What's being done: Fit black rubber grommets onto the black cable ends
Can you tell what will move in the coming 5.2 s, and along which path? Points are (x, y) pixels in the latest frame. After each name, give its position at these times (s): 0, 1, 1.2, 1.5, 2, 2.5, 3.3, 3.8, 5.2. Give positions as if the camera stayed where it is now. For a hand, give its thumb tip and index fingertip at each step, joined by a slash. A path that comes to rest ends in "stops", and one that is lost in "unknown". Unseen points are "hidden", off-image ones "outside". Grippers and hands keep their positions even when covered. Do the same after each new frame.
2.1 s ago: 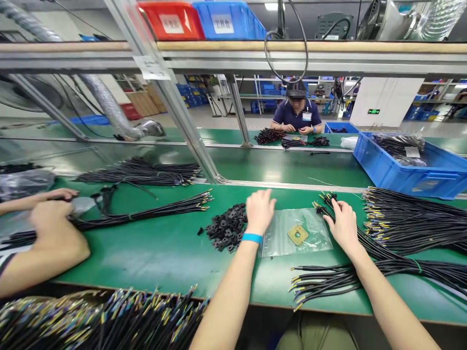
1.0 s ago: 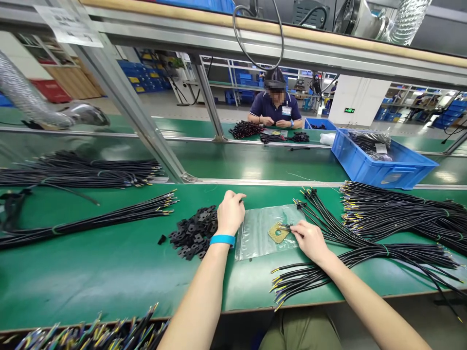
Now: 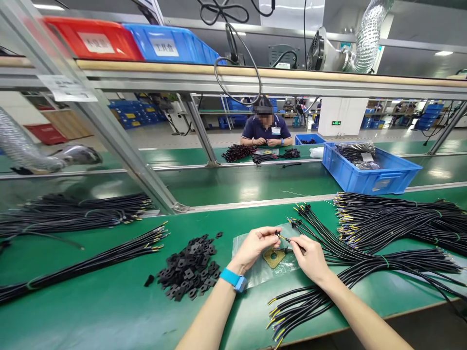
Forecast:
black rubber grommet: (279, 234) (289, 241) (288, 241) (290, 245) (288, 244) (288, 246) hidden hidden hidden
black cable: hidden hidden hidden hidden hidden hidden (348, 277) (346, 267) (348, 263)
black rubber grommet: hidden hidden hidden hidden hidden hidden hidden (243, 226) (281, 236)
left hand: (279, 239)/(282, 231) (292, 244)/(293, 240) (292, 246)/(290, 240) (294, 250)/(292, 246) (291, 247)/(292, 225) (226, 233)/(226, 236) (238, 226)/(237, 224) (243, 228)/(244, 225) (281, 238)/(285, 231)
right hand: (293, 242)/(287, 243) (292, 241)/(288, 246) (294, 242)/(289, 247) (293, 243)/(291, 256) (292, 245)/(291, 258) (294, 247)/(296, 250) (291, 294)/(293, 299) (292, 250)/(288, 251) (291, 243)/(290, 253)

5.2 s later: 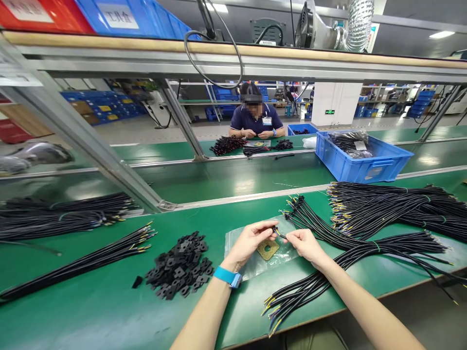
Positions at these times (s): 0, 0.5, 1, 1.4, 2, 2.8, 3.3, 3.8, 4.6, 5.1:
black cable: (341, 251) (341, 251) (341, 251) (340, 253) (341, 255) (339, 251) (343, 241) hidden hidden hidden
black rubber grommet: (274, 228) (275, 228) (276, 230) (278, 233) (284, 234) (282, 237) (302, 210) hidden hidden hidden
black cable: hidden hidden hidden hidden hidden hidden hidden (344, 262) (341, 253) (341, 251)
left hand: (274, 231)/(278, 224) (275, 230)/(278, 225) (275, 231)/(278, 228) (279, 236)/(278, 232) (285, 237)/(287, 237) (286, 241)/(285, 215) (215, 235)/(215, 235) (211, 234)/(210, 233) (212, 231)/(214, 230) (262, 221)/(259, 218)
right hand: (284, 235)/(284, 245) (284, 235)/(286, 244) (285, 234)/(286, 244) (286, 236)/(283, 239) (287, 232)/(288, 246) (284, 236)/(288, 250) (303, 212)/(309, 209) (289, 283)/(290, 285) (286, 247)/(288, 254) (286, 233)/(284, 244)

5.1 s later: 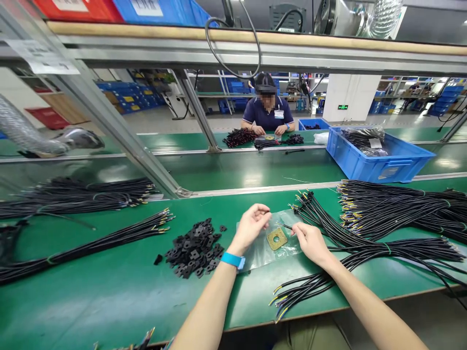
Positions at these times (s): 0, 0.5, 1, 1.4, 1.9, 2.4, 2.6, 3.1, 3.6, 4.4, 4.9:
black rubber grommet: (269, 212) (279, 217) (276, 218) (277, 218) (283, 220) (290, 226) (293, 229) (292, 224) (292, 224) hidden hidden
black cable: hidden hidden hidden hidden hidden hidden hidden hidden hidden (347, 265) (350, 256)
left hand: (271, 213)/(269, 210) (282, 221)/(282, 213) (281, 222)/(284, 217) (282, 220)/(284, 217) (284, 221)/(285, 215) (287, 227)/(291, 210) (290, 230)/(296, 213) (292, 227)/(291, 208) (279, 220)/(280, 204) (226, 223)/(230, 223) (231, 218)/(233, 219)
right hand: (295, 227)/(292, 237) (294, 226)/(292, 236) (296, 223)/(293, 232) (295, 224)/(292, 232) (295, 226)/(290, 223) (296, 227)/(294, 237) (294, 227)/(294, 239) (293, 227)/(289, 228) (294, 226)/(291, 231) (299, 296)/(300, 298) (293, 233)/(289, 234)

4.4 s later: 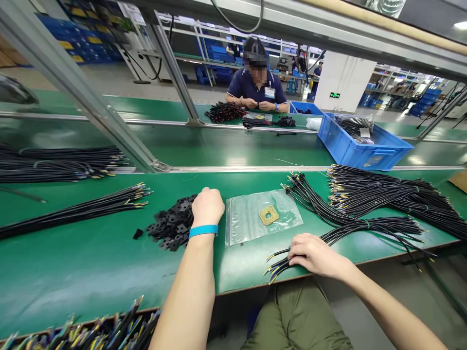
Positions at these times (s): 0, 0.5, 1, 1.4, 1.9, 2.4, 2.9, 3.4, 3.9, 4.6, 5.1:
black cable: (333, 236) (335, 230) (335, 226) (334, 222) (334, 222) (336, 222) (334, 223) (334, 222) (335, 222) hidden hidden
black rubber grommet: hidden hidden (258, 188) (271, 197) (272, 198) (277, 203) (285, 206) (282, 202) (282, 204) hidden hidden
left hand: (213, 200)/(217, 200) (219, 195)/(220, 196) (258, 190)/(260, 188) (271, 195)/(273, 193) (271, 198)/(274, 194) (279, 206)/(278, 203) (287, 209)/(287, 210) (283, 201)/(282, 193) (284, 206)/(286, 189) (213, 197)/(205, 199) (213, 205)/(215, 205)
right hand: (289, 263)/(290, 264) (284, 210)/(280, 212) (284, 211)/(282, 215) (288, 205)/(282, 211) (286, 205)/(282, 213) (287, 206)/(283, 207) (287, 206)/(284, 216) (286, 204)/(281, 206) (286, 204)/(286, 217) (289, 215)/(289, 210) (287, 240)/(283, 242)

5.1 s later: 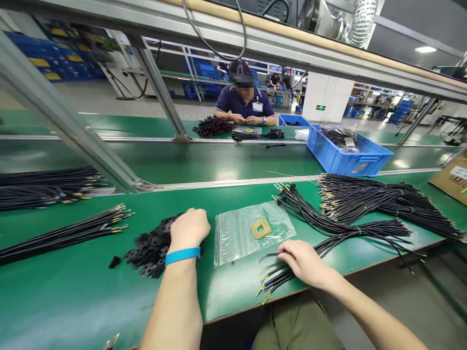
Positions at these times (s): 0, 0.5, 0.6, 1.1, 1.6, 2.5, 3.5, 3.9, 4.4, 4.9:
black cable: (328, 247) (326, 234) stops
black rubber grommet: hidden hidden hidden hidden hidden (263, 212) (265, 214) (266, 215) (272, 219) (276, 221)
left hand: (201, 224)/(203, 224) (195, 232)/(201, 230) (193, 233)/(201, 231) (194, 225)/(202, 225) (202, 223)/(199, 224) (264, 208)/(266, 212) (266, 214)/(271, 209) (268, 216)/(270, 208) (273, 220)/(273, 218) (276, 222)/(272, 197)
right hand: (280, 255)/(276, 257) (277, 228)/(274, 233) (279, 230)/(277, 237) (277, 231)/(270, 229) (272, 229)/(274, 233) (276, 219)/(273, 228) (279, 213)/(276, 227) (278, 215)/(274, 225) (280, 217)/(275, 226) (277, 220)/(277, 231)

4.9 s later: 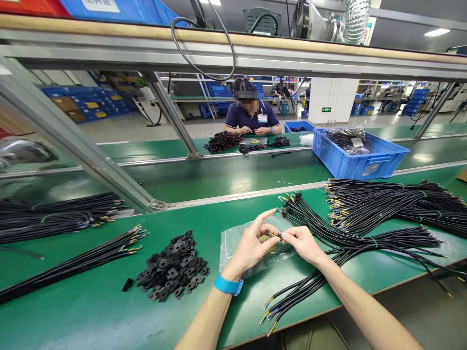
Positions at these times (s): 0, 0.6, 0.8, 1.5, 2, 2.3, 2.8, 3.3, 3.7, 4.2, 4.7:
black cable: (337, 250) (338, 251) (339, 252) (340, 250) (339, 250) (337, 234) hidden hidden hidden hidden hidden
black rubber grommet: (280, 236) (281, 234) (282, 235) (281, 231) (282, 233) (286, 196) hidden hidden hidden hidden hidden
black rubber grommet: hidden hidden hidden hidden hidden hidden hidden (219, 216) (234, 216) (266, 223) (270, 228)
left hand: (280, 237)/(276, 210) (279, 235)/(277, 210) (280, 236)/(281, 211) (284, 236)/(281, 213) (282, 237)/(281, 212) (228, 217)/(224, 210) (200, 232)/(205, 228) (219, 222)/(222, 216) (236, 214)/(237, 212) (268, 227)/(269, 220) (271, 230)/(274, 223)
right hand: (281, 234)/(283, 247) (285, 233)/(282, 242) (284, 231)/(283, 243) (285, 232)/(281, 237) (285, 234)/(281, 242) (293, 201)/(292, 202) (282, 296)/(281, 288) (284, 238)/(280, 240) (284, 244)/(284, 252) (287, 231)/(282, 234) (285, 234)/(280, 235)

